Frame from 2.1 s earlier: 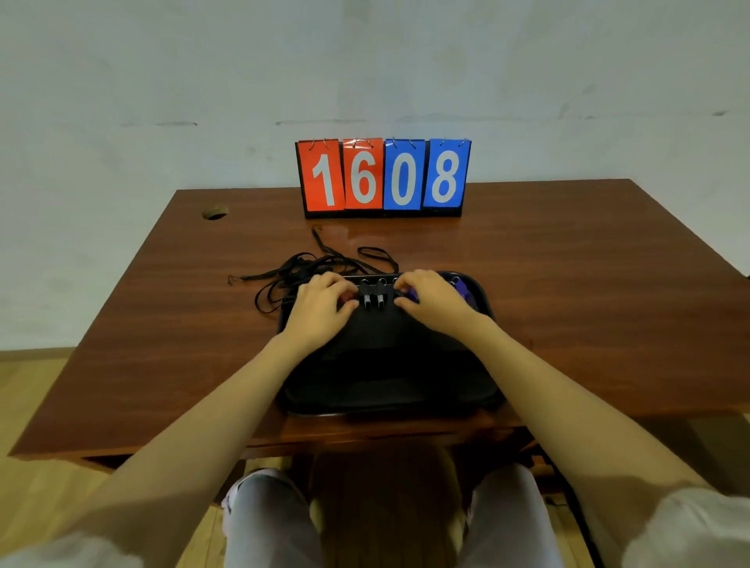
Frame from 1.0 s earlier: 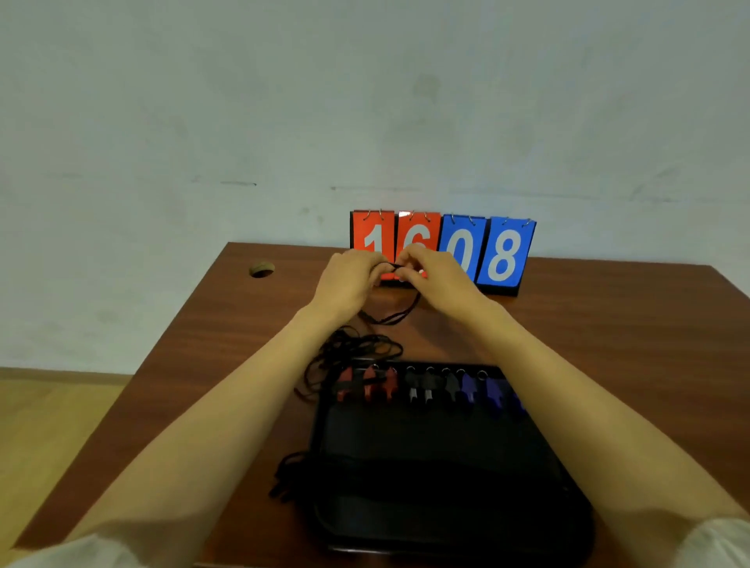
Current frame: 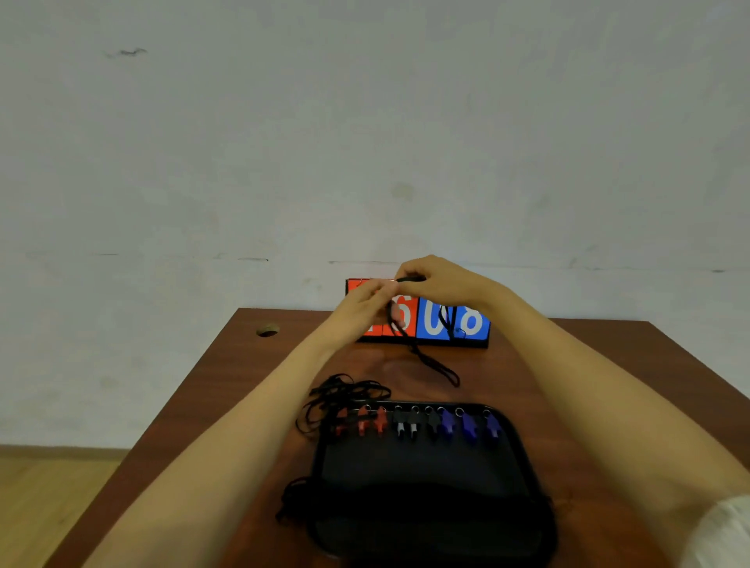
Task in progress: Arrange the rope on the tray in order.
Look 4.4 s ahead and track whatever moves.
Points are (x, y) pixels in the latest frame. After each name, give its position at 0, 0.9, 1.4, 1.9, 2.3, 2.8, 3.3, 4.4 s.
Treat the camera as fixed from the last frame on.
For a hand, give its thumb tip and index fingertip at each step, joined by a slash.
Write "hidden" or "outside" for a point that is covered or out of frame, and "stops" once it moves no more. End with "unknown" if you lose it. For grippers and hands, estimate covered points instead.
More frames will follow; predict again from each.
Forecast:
black lanyard rope: (398, 319) (425, 363) (431, 455) (435, 500) (434, 500) hidden hidden hidden
black lanyard rope: (340, 389) (340, 389) (340, 389) (340, 389) (340, 389) (340, 389) (340, 389) (362, 369)
left hand: (395, 284)/(403, 294) (349, 357)/(347, 369) (329, 445)/(330, 453) (332, 486)/(334, 490) (348, 501)/(345, 470) (372, 502)/(373, 464) (300, 409)/(300, 401) (297, 355)/(299, 359)
right hand: (392, 284)/(395, 293) (514, 353)/(506, 360) (551, 449)/(544, 460) (556, 494)/(554, 508) (536, 504)/(530, 490) (485, 497)/(480, 479) (369, 412)/(365, 409) (349, 323)/(349, 324)

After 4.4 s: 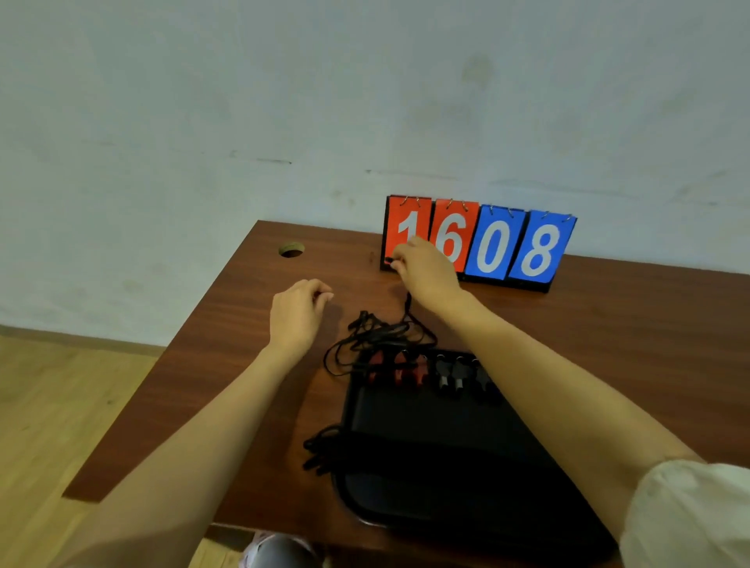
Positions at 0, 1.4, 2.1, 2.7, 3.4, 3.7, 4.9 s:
black lanyard rope: (404, 312) (416, 214) (387, 201) (424, 194) (446, 187) (445, 212) (483, 420)
black lanyard rope: hidden (376, 313) (347, 308) (332, 278) (337, 319) (333, 342) (333, 342)
left hand: (328, 290)/(330, 293) (385, 196)/(384, 199) (370, 260)/(364, 265) (358, 233)/(360, 248) (347, 278)/(333, 259) (447, 237)/(426, 201) (366, 403)/(367, 412)
right hand: (394, 255)/(393, 255) (575, 220)/(546, 220) (425, 166)/(413, 185) (474, 165)/(459, 181) (472, 179)/(461, 196) (446, 208)/(446, 219) (652, 443)/(640, 454)

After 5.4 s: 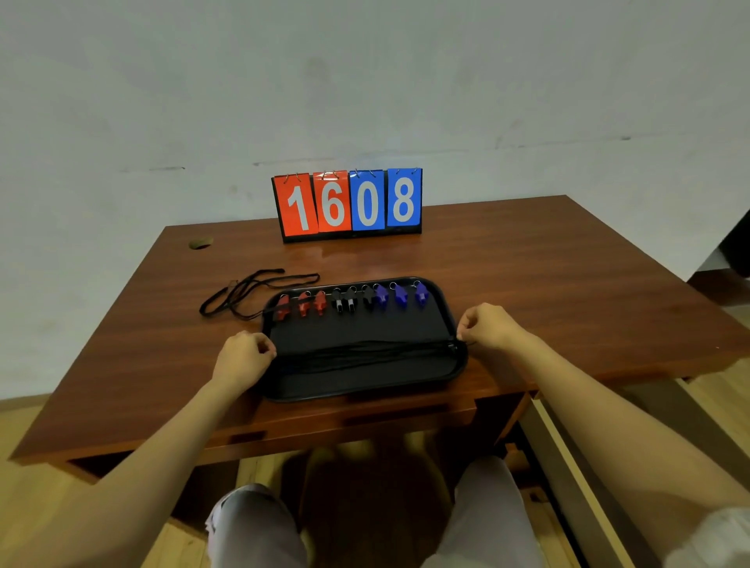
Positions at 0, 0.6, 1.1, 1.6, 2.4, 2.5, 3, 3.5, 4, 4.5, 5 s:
black lanyard rope: (234, 292) (234, 292) (234, 292) (230, 285) (232, 271) (234, 263) (266, 150) (331, 213) (358, 309) (365, 348) (365, 347)
left hand: (269, 350)/(273, 355) (311, 360)/(309, 343) (281, 314)/(282, 304) (215, 289)/(211, 287) (226, 261)/(227, 267) (227, 254)/(231, 261) (237, 178)/(245, 184) (248, 232)/(257, 229) (266, 319)/(271, 325) (274, 353)/(277, 355) (296, 366)/(297, 344)
right hand: (464, 333)/(462, 339) (435, 347)/(436, 338) (332, 312)/(335, 306) (256, 276)/(251, 274) (238, 256)/(237, 262) (244, 235)/(242, 239) (347, 94)/(337, 100) (428, 195)/(430, 199) (451, 298)/(454, 298) (465, 334)/(465, 339) (443, 345)/(442, 335)

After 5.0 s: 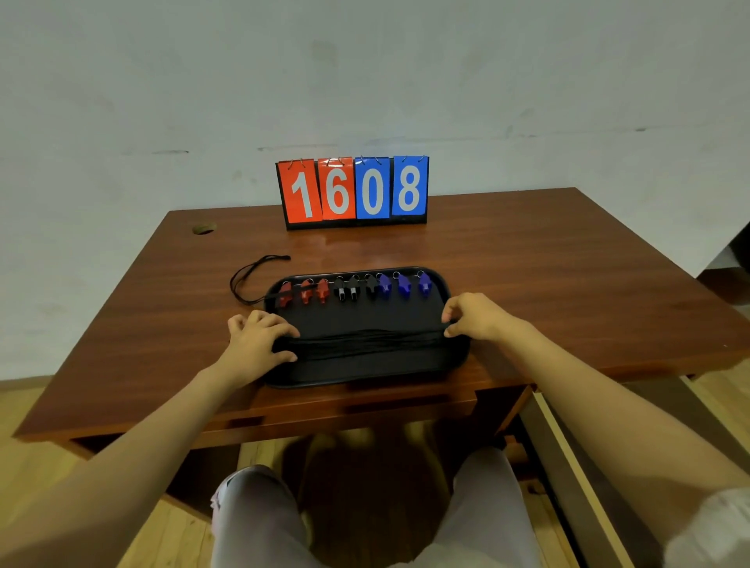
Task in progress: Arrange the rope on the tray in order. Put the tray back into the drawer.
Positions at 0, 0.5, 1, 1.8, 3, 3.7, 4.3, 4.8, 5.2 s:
black plastic tray: (362, 324) (362, 324) (362, 324) (362, 324) (362, 324) (362, 324) (362, 324) (362, 325) (379, 324)
black lanyard rope: (236, 290) (236, 290) (240, 282) (261, 246) (342, 252) (366, 337) (368, 335) hidden hidden
left hand: (296, 352)/(299, 331) (289, 314)/(286, 306) (255, 286)/(253, 280) (246, 256)/(249, 263) (269, 261)/(273, 261) (272, 338)/(276, 339) (301, 365)/(304, 335) (262, 331)/(259, 328) (284, 292)/(292, 291)
right hand: (445, 336)/(445, 325) (360, 319)/(359, 311) (295, 271)/(295, 268) (285, 237)/(289, 244) (451, 228)/(455, 230) (467, 316)/(471, 319) (440, 344)/(433, 327) (449, 298)/(455, 289) (476, 293)/(476, 287)

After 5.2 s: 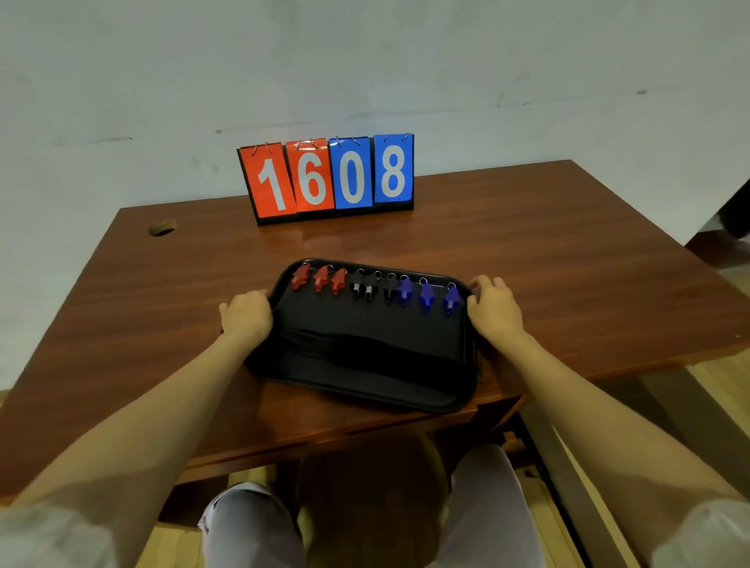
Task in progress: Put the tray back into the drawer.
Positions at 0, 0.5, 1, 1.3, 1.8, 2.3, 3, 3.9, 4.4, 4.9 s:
black plastic tray: (368, 334) (398, 346) (399, 351) (410, 363) (525, 393) (666, 477) outside (703, 506) (661, 462) (631, 461)
left hand: (258, 305)/(267, 300) (320, 278)/(332, 260) (317, 344)/(307, 317) (328, 358)/(325, 341) (442, 368)/(450, 339) (589, 443)/(570, 408) (677, 523)/(646, 513) (632, 474)/(612, 469) (592, 430)/(590, 435) (617, 464)/(607, 458)
right hand: (474, 294)/(472, 285) (447, 284)/(445, 289) (453, 292)/(451, 303) (474, 310)/(468, 311) (624, 370)/(616, 361) outside outside outside outside/(737, 426) (710, 453)/(705, 442)

